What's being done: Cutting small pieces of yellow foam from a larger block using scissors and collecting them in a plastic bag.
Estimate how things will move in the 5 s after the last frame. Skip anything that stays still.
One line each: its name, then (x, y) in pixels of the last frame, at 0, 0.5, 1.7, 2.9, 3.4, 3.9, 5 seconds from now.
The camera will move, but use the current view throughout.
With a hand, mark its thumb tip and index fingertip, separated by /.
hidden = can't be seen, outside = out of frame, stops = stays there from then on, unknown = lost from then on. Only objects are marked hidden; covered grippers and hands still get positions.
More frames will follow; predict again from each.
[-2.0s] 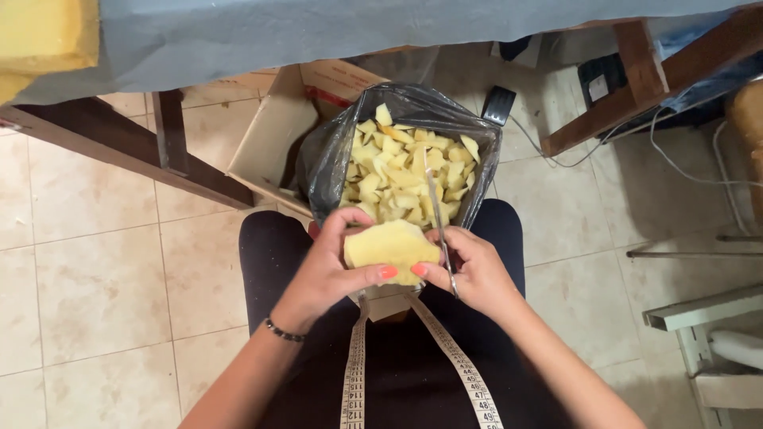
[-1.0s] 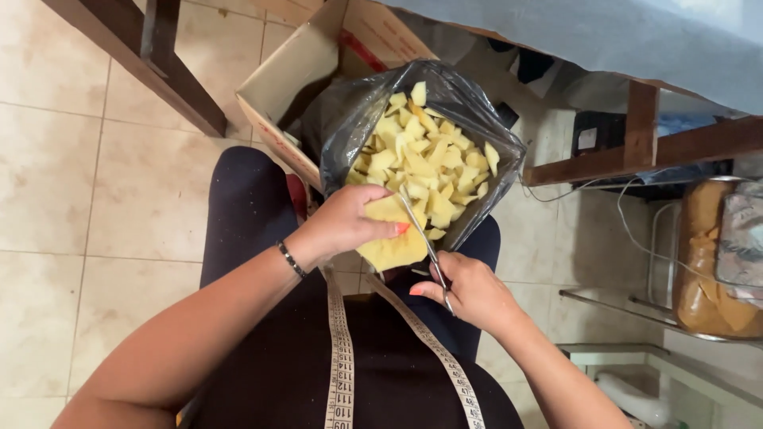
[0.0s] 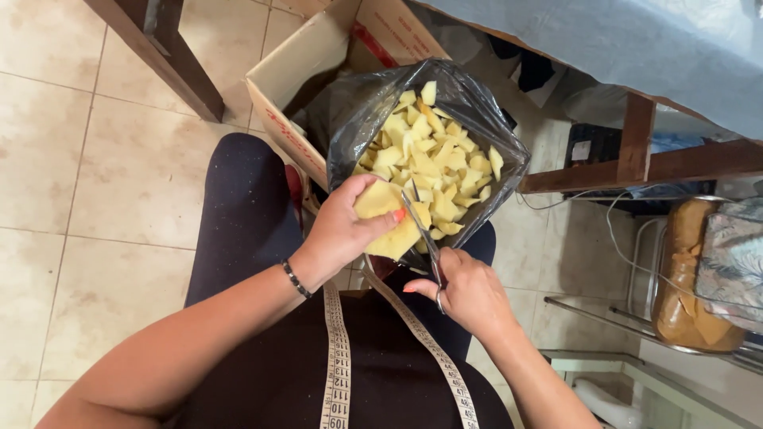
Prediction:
yellow foam block: (391, 219) (379, 214) (393, 219) (398, 237) (391, 243) (389, 231) (380, 210)
metal scissors: (429, 242) (429, 248) (427, 242) (460, 262) (423, 265) (424, 247) (421, 230)
left hand: (403, 215)/(386, 184) (392, 208)/(369, 178) (405, 217)/(405, 190) (412, 241)/(417, 200) (403, 234)/(399, 207) (401, 215)/(393, 194) (405, 208)/(390, 182)
right hand: (408, 291)/(445, 281) (417, 291)/(440, 292) (413, 286)/(431, 285) (428, 314)/(445, 270) (405, 306)/(432, 301) (410, 284)/(426, 292) (409, 260)/(422, 281)

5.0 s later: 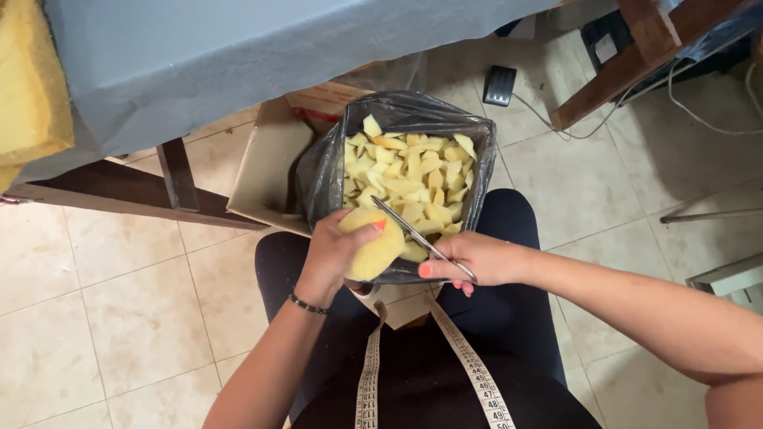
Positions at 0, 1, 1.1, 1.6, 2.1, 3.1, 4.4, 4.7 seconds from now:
yellow foam block: (372, 243) (530, 240) (534, 242) (515, 245) (513, 250) (544, 260) (459, 246) (415, 228)
metal scissors: (421, 240) (587, 222) (594, 225) (567, 228) (564, 231) (604, 244) (521, 224) (491, 211)
black bag-lined bin of foam pieces: (403, 181) (403, 181) (403, 181) (403, 181) (403, 181) (408, 171) (426, 201) (429, 197)
open cardboard box: (292, 155) (292, 155) (292, 155) (292, 155) (292, 155) (292, 155) (348, 138) (342, 146)
left hand: (387, 231)/(373, 213) (432, 240)/(449, 227) (419, 233)/(446, 217) (399, 218)/(423, 207) (400, 219)/(429, 206) (415, 256)/(416, 248) (355, 215)/(337, 190) (403, 246)/(377, 176)
right hand: (422, 272)/(448, 284) (550, 241)/(540, 228) (554, 241)/(544, 225) (537, 244)/(530, 234) (538, 249)/(532, 242) (568, 263)/(557, 240) (480, 247)/(485, 234) (436, 241)/(448, 210)

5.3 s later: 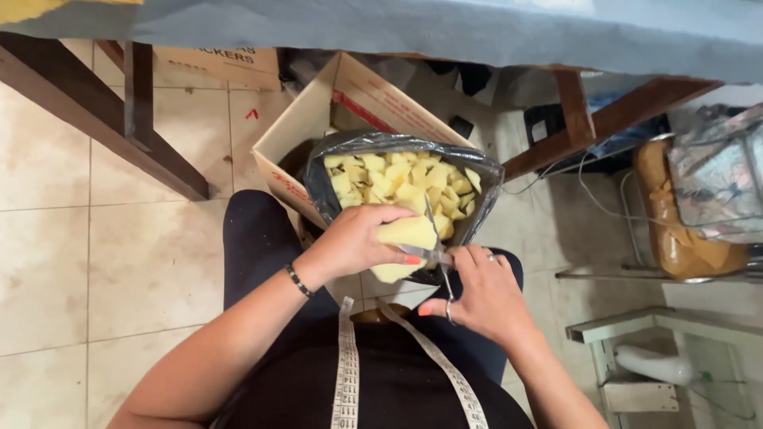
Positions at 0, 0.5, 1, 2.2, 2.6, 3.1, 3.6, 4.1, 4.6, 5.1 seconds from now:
yellow foam block: (402, 247) (395, 236) (388, 251) (379, 246) (377, 245) (384, 249) (375, 246) (381, 247) (376, 235) (376, 235)
metal scissors: (440, 255) (429, 257) (419, 267) (416, 271) (431, 277) (417, 266) (429, 275) (415, 265) (425, 272) (411, 258)
left hand: (414, 258)/(416, 210) (410, 239)/(394, 196) (404, 242)/(391, 227) (391, 230)/(380, 216) (389, 242)/(378, 219) (396, 241)/(387, 226) (382, 247)/(376, 220) (393, 242)/(385, 230) (383, 230)/(373, 203) (386, 226)/(369, 205)
right hand: (418, 315)/(451, 262) (414, 294)/(438, 291) (407, 314)/(426, 302) (407, 302)/(421, 310) (423, 327)/(446, 299) (407, 304)/(434, 298) (429, 322)/(441, 304) (409, 306)/(432, 306) (418, 322)/(433, 300) (405, 298)/(426, 300)

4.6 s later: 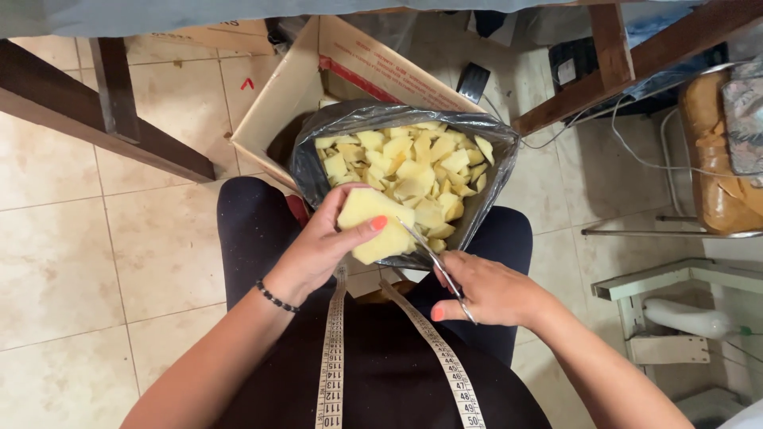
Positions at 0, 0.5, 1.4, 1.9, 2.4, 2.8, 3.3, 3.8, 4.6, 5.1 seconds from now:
yellow foam block: (377, 224) (379, 222) (326, 217) (376, 224) (406, 234) (407, 230) (388, 229) (402, 231) (394, 227) (413, 221)
metal scissors: (434, 257) (419, 243) (441, 193) (470, 239) (441, 242) (443, 239) (459, 238) (443, 241) (469, 235) (471, 179)
left hand: (383, 221)/(373, 187) (388, 213)/(370, 188) (333, 224)/(305, 181) (383, 235)/(375, 185) (410, 221)/(408, 207) (416, 223)/(404, 203) (394, 229)/(391, 194) (412, 228)/(410, 211) (404, 235)/(403, 192) (428, 263)/(423, 176)
right hand: (428, 313)/(445, 285) (413, 287)/(436, 286) (424, 223)/(433, 214) (454, 299)/(458, 255) (429, 294)/(452, 278) (440, 284)/(457, 285) (457, 289)/(468, 276) (437, 292)/(461, 270) (477, 267)/(467, 278) (440, 227)/(439, 223)

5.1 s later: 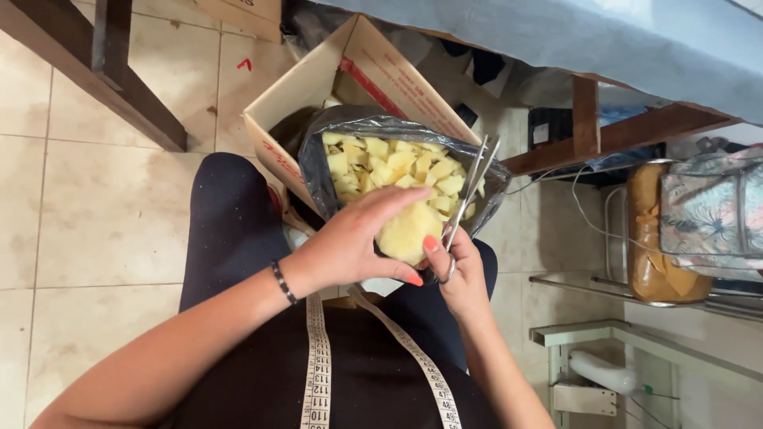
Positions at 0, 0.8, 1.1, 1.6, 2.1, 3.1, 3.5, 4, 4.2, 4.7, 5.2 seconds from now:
yellow foam block: (408, 230) (395, 225) (394, 226) (394, 237) (379, 216) (374, 230) (371, 217) (378, 229) (374, 228) (376, 222) (374, 230)
metal scissors: (465, 203) (413, 253) (414, 254) (413, 255) (415, 249) (397, 250) (402, 250) (406, 261) (401, 258) (401, 254) (399, 248)
left hand: (421, 271)/(431, 188) (404, 248)/(405, 203) (402, 249)/(404, 203) (394, 254)/(412, 216) (377, 237)/(401, 192) (384, 228)/(382, 204) (383, 212)/(374, 195) (382, 224)/(382, 203) (383, 223)/(384, 202) (387, 211)/(383, 204) (384, 222)/(380, 208)
right hand: (428, 241)/(425, 238) (391, 293)/(409, 300) (393, 291)/(408, 307) (396, 293)/(401, 304) (408, 281)/(408, 306) (371, 293)/(404, 281) (385, 289)/(406, 298) (383, 315)/(413, 291) (377, 303)/(409, 291) (387, 289)/(397, 305) (386, 282)/(396, 296)

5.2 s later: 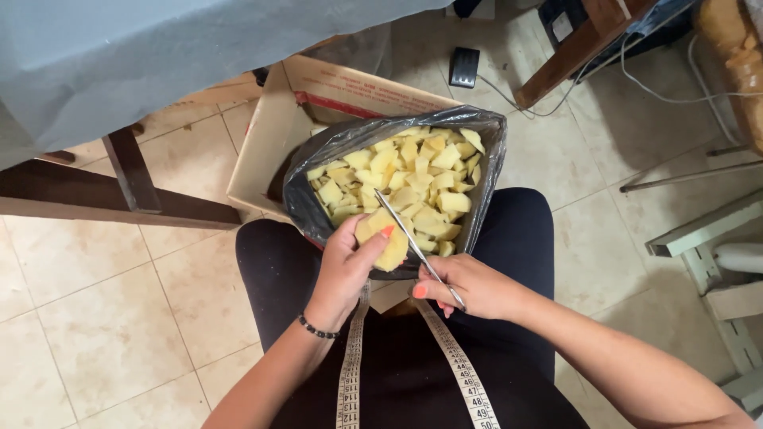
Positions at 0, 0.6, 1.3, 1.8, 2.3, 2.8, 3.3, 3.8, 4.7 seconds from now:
yellow foam block: (383, 240) (370, 220) (381, 226) (385, 240) (367, 217) (388, 239) (370, 223) (385, 238) (355, 209)
metal scissors: (415, 245) (445, 244) (417, 247) (414, 248) (445, 241) (427, 250) (425, 237) (432, 250) (438, 235)
left hand: (386, 230)/(383, 215) (370, 217)/(359, 191) (381, 224)/(378, 203) (386, 236)/(387, 217) (361, 209)/(350, 179) (393, 250)/(382, 212) (380, 222)/(360, 185) (390, 259)/(380, 216) (373, 226)/(352, 184)
right hand: (413, 285)/(433, 292) (446, 296)/(457, 291) (415, 294)/(442, 295) (413, 293)/(441, 290) (430, 293)/(450, 266) (418, 313)/(449, 271) (426, 282)/(453, 278) (430, 321)/(458, 260) (438, 289)/(453, 274)

